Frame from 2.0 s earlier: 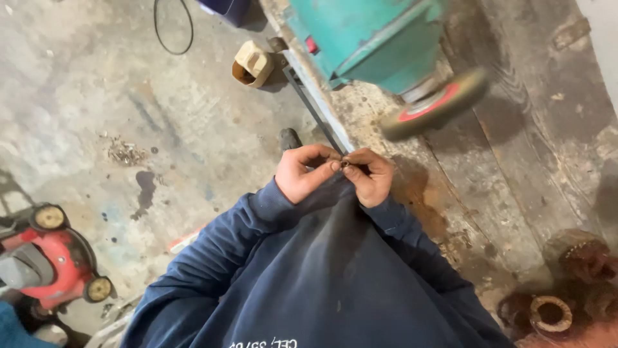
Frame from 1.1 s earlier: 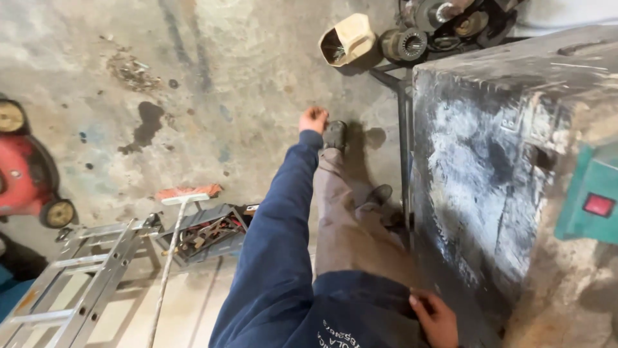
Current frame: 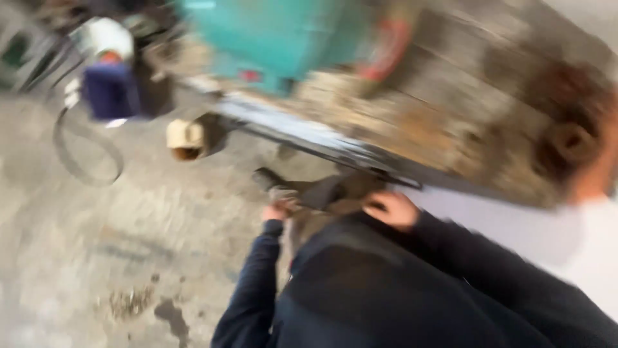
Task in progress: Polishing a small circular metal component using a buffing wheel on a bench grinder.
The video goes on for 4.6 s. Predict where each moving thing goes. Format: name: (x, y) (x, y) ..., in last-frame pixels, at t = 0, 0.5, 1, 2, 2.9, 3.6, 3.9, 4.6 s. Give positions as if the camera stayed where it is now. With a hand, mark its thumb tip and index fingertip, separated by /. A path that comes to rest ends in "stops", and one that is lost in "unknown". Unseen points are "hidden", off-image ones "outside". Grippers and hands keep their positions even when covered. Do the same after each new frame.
small metal bolt: hidden (448, 143) (445, 157) (365, 190) (362, 175) (362, 174) (361, 175) (372, 182)
left hand: (284, 199)/(282, 201) (255, 220)/(255, 216) (326, 236)/(323, 227) (356, 193)/(352, 185) (364, 185)/(352, 166) (364, 184)/(351, 166) (362, 185)/(351, 167) (358, 189)/(356, 171)
right hand: (367, 212)/(365, 205) (470, 178)/(469, 171) (432, 157)/(445, 157) (365, 196)/(362, 186) (361, 181)/(355, 186) (361, 180)/(353, 186) (361, 181)/(353, 186) (375, 192)/(376, 190)

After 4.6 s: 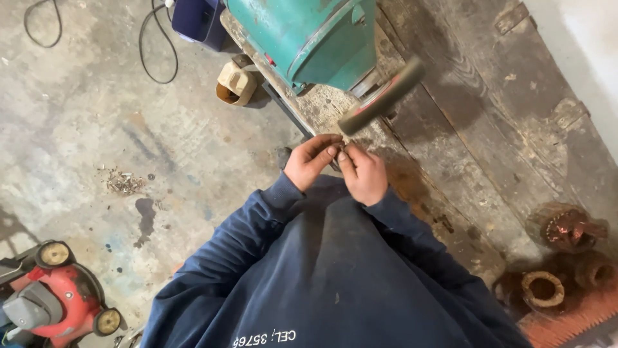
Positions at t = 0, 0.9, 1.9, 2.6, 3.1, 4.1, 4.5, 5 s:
right hand: (340, 153)/(343, 154) (338, 140)/(336, 135) (349, 144)/(340, 151) (348, 140)/(338, 148) (351, 139)/(343, 151) (348, 139)/(348, 157) (334, 144)/(331, 141) (343, 139)/(337, 152)

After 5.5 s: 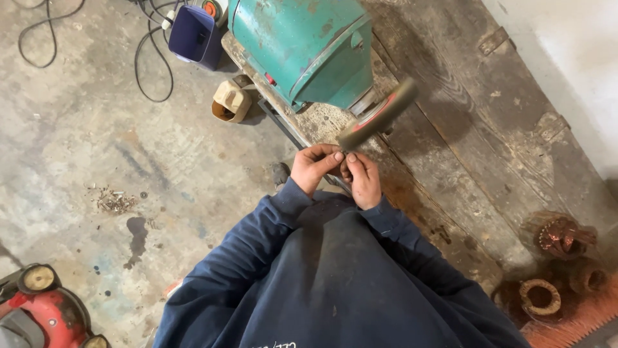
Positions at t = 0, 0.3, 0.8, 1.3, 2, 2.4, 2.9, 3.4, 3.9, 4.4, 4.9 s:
small metal bolt: (345, 153) (338, 163) (335, 169) (340, 169) (338, 151) (339, 151) (341, 151) (340, 152) (340, 150) stops
left hand: (336, 156)/(341, 152) (332, 166)/(337, 161) (330, 167)/(333, 176) (331, 168)/(336, 163) (333, 153)/(332, 146) (334, 153)/(332, 146) (336, 153)/(335, 147) (334, 154)/(334, 150) (335, 151)/(335, 145) stops
right hand: (351, 157)/(345, 169) (340, 167)/(342, 164) (338, 178)/(340, 168) (349, 175)/(345, 169) (347, 157)/(340, 155) (348, 155)/(341, 156) (350, 155)/(342, 152) (348, 157)/(342, 154) (349, 155)/(343, 157) (350, 154)/(346, 156) (353, 152)/(343, 151)

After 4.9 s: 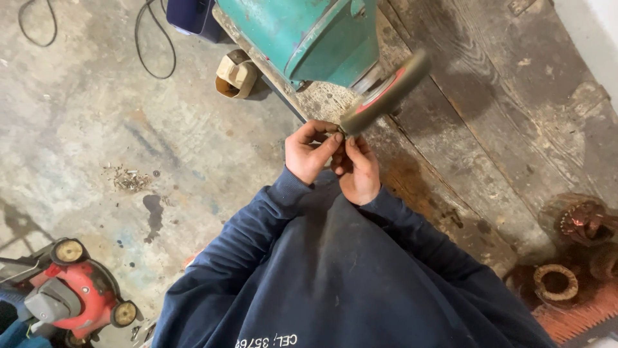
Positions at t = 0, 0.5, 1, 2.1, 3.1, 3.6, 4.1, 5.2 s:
right hand: (353, 137)/(343, 137) (347, 145)/(344, 138) (351, 138)/(345, 139) (351, 140)/(346, 142) (353, 139)/(343, 145) (351, 139)/(343, 142) (349, 141)/(339, 149) (340, 137)/(334, 146)

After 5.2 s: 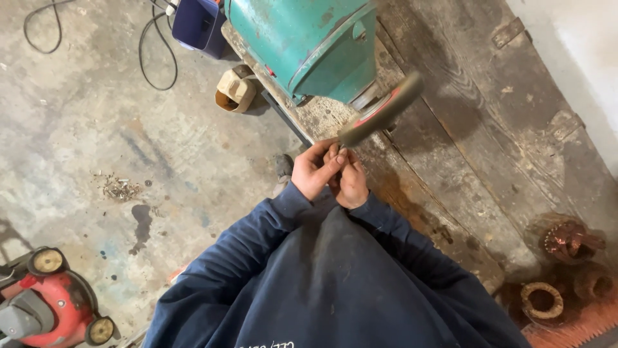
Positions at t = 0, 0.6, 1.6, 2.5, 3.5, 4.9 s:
small metal bolt: hidden hidden hidden hidden (373, 226) (340, 174)
left hand: (339, 159)/(338, 141) (296, 175)/(304, 163) (257, 116)/(253, 115) (242, 162)/(246, 152) (361, 231)/(368, 216) (333, 173)/(338, 173)
right hand: (342, 149)/(335, 158) (302, 174)/(299, 181) (352, 290)/(356, 288) (326, 242)/(330, 233) (386, 231)/(390, 222) (344, 182)/(348, 181)

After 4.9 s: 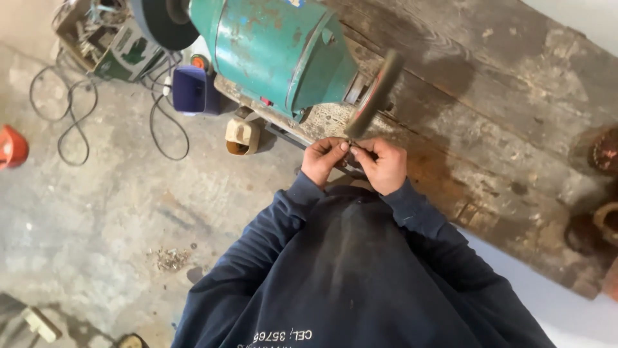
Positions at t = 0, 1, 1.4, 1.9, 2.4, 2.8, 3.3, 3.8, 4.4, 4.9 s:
left hand: (343, 146)/(349, 146) (345, 132)/(348, 135) (343, 132)/(346, 136) (344, 134)/(350, 140) (343, 138)/(349, 142) (347, 138)/(352, 142) (346, 139)/(350, 143) (346, 139)/(351, 143) (347, 149)/(338, 134) (350, 148)/(341, 133)
right hand: (354, 148)/(358, 145) (358, 135)/(357, 136) (357, 134)/(356, 136) (356, 136)/(355, 139) (357, 137)/(354, 143) (363, 138)/(358, 145) (363, 135)/(357, 147) (363, 136)/(357, 149) (350, 139)/(343, 146) (353, 139)/(343, 144)

